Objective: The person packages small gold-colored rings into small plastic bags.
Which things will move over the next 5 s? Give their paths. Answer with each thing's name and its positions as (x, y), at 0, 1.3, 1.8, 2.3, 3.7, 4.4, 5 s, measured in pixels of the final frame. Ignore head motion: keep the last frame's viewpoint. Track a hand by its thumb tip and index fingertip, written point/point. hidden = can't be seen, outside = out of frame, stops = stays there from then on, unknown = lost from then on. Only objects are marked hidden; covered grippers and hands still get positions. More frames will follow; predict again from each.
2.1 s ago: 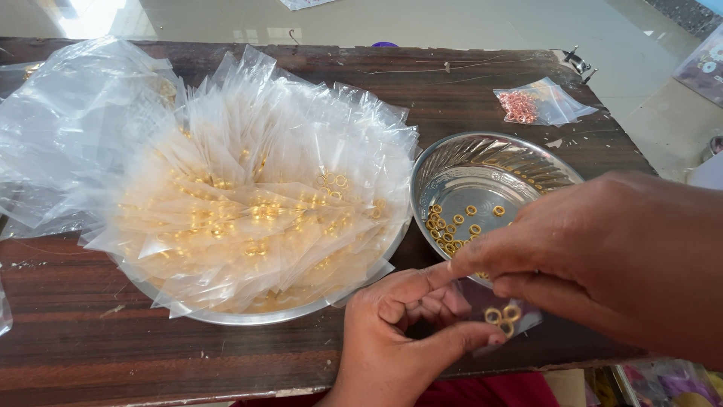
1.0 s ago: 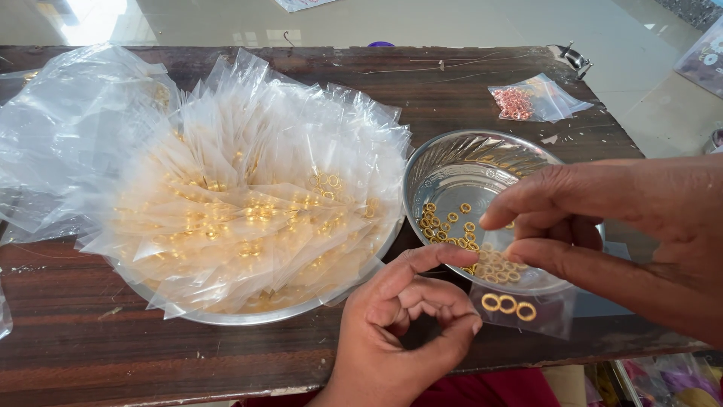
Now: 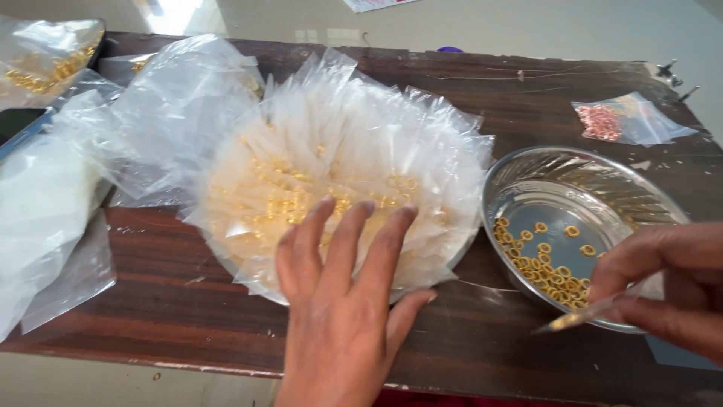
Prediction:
small clear plastic bag: hidden (697, 321) (710, 300) (635, 389) (601, 357) (554, 357) (607, 401)
left hand: (423, 290)/(406, 210) (431, 304)/(370, 181) (522, 324)/(533, 307) (620, 354)/(618, 300) (588, 348)/(600, 318) (567, 335)/(548, 323) (606, 377)/(598, 328)
right hand: (617, 305)/(616, 275) outside (707, 316)/(721, 301) (695, 366)/(667, 316) (670, 349)/(608, 321) (581, 404)/(571, 371) (659, 384)/(638, 370)

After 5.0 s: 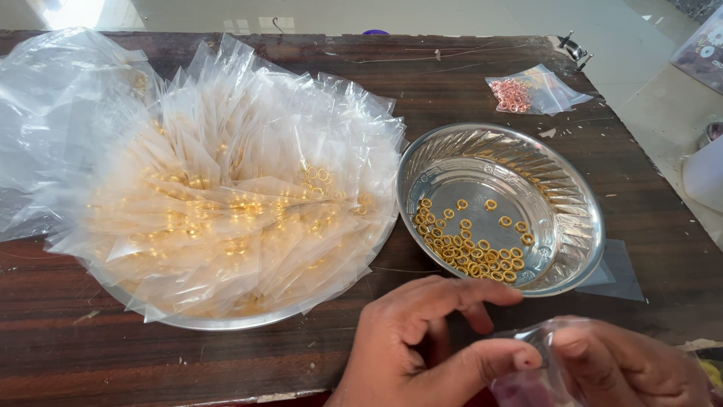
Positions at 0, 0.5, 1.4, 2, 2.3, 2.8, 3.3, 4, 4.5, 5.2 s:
small clear plastic bag: (535, 367) (532, 368) (503, 345) (505, 322) (501, 324) (483, 331) (485, 331) (488, 335) stops
pinch of small gold rings: hidden hidden hidden (445, 250) (454, 252) (494, 218) (522, 201) (505, 200) (504, 209) (502, 216)
left hand: (515, 355)/(506, 306) (514, 358)/(515, 351) (473, 328)/(476, 326) (476, 317)/(473, 308) (476, 318)/(472, 306) (470, 315)/(473, 302) (472, 310)/(473, 303) (475, 316)/(475, 307) stops
right hand: (580, 342)/(564, 330) (560, 375)/(548, 374) (488, 254)/(488, 212) (453, 256)/(444, 249) (452, 274)/(445, 252) (499, 221)/(490, 211) (529, 178)/(506, 192) (521, 189)/(496, 194) (515, 199)/(492, 200) (513, 200)/(490, 205)

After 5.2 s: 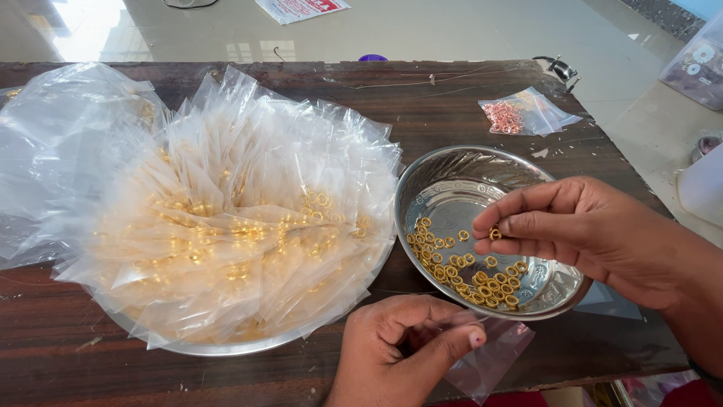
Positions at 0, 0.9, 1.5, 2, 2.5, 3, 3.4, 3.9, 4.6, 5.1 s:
small clear plastic bag: (488, 357) (490, 360) (470, 277) (462, 262) (494, 266) (487, 264) (490, 267) (477, 270) (470, 285) (476, 310)
pinch of small gold rings: (496, 234) hidden hidden hidden (579, 212) (560, 224) hidden hidden (475, 284) (493, 311)
left hand: (472, 337)/(474, 325) (474, 340)/(475, 328) (453, 290)/(446, 286) (452, 290)/(448, 262) (459, 283)/(454, 279) (460, 278)/(452, 269) (461, 282)/(455, 267) (469, 294)/(454, 268) (469, 310)/(455, 260) (466, 340)/(472, 306)
right hand: (505, 219)/(484, 224) (509, 218)/(491, 223) (503, 248)/(480, 240) (496, 257)/(485, 254) (563, 245)/(540, 237) (540, 262)/(514, 247) (536, 269)/(523, 270) (507, 272)/(490, 264) (499, 281)/(456, 252) (489, 289)/(445, 207)

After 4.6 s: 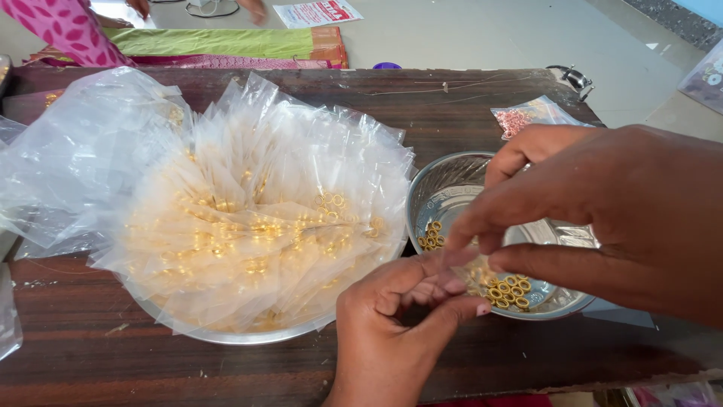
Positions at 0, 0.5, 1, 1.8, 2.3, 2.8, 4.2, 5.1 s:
small clear plastic bag: (477, 277) (482, 301) (488, 280) (343, 259) hidden hidden hidden hidden
small clear plastic bag: hidden hidden hidden hidden (626, 288) (625, 290) (550, 356) (508, 353)
pinch of small gold rings: (481, 277) (498, 302) (491, 283) hidden hidden hidden hidden hidden
left hand: (476, 302)/(462, 255) (472, 329)/(479, 298) (356, 321)/(331, 243) (312, 278)/(309, 255) (346, 315)/(325, 260) (528, 346)/(505, 336) (501, 325)/(514, 322) (501, 332)/(497, 351)
right hand: (504, 272)/(464, 246) (494, 278)/(454, 202) (530, 255)/(527, 241) (328, 350)/(334, 282) (694, 258)/(691, 260) (604, 282)/(605, 257) (589, 368)/(602, 361) (571, 377)/(557, 346)

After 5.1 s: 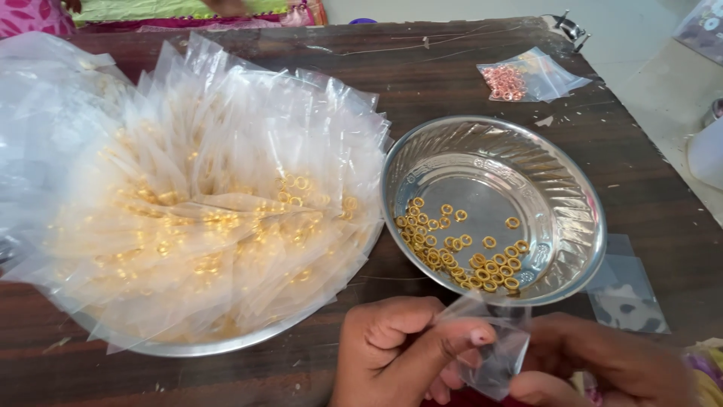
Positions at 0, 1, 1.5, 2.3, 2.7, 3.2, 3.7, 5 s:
small clear plastic bag: (488, 343) (467, 302) (486, 314) (466, 312) (467, 309) (467, 312) (470, 312) (479, 289)
pinch of small gold rings: hidden hidden (417, 240) (487, 175) (465, 181) (470, 188) (478, 188) hidden
left hand: (477, 331)/(472, 352) (446, 314)/(447, 295) (451, 322)/(454, 308) (449, 322)/(449, 307) (446, 317)/(445, 303) (447, 320)/(446, 306) (448, 319)/(446, 305) (429, 319)/(427, 303)
right hand: (554, 365)/(540, 331) (446, 235)/(446, 206) (419, 252)/(411, 246) (499, 157)/(467, 160) (475, 181)/(453, 176) (475, 159)/(452, 174) (476, 166)/(452, 176) (566, 215)/(551, 207)

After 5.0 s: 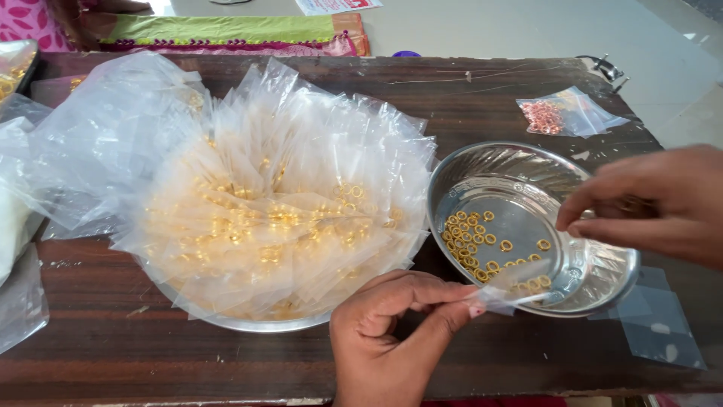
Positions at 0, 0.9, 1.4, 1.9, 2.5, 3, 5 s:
small clear plastic bag: (514, 287) (499, 289) (492, 296) (492, 301) (522, 320) (433, 271) hidden
pinch of small gold rings: hidden hidden hidden (497, 301) (509, 334) (416, 282) hidden
left hand: (468, 309)/(468, 293) (475, 308)/(469, 292) (475, 313)/(472, 296) (475, 311)/(472, 298) (481, 341)/(490, 326) (355, 251)/(380, 232) (523, 309)/(523, 294)
right hand: (594, 234)/(579, 227) (535, 275)/(511, 264) (544, 294)/(510, 300) (518, 295)/(496, 289) (560, 298)/(547, 291) (479, 261)/(452, 242) outside

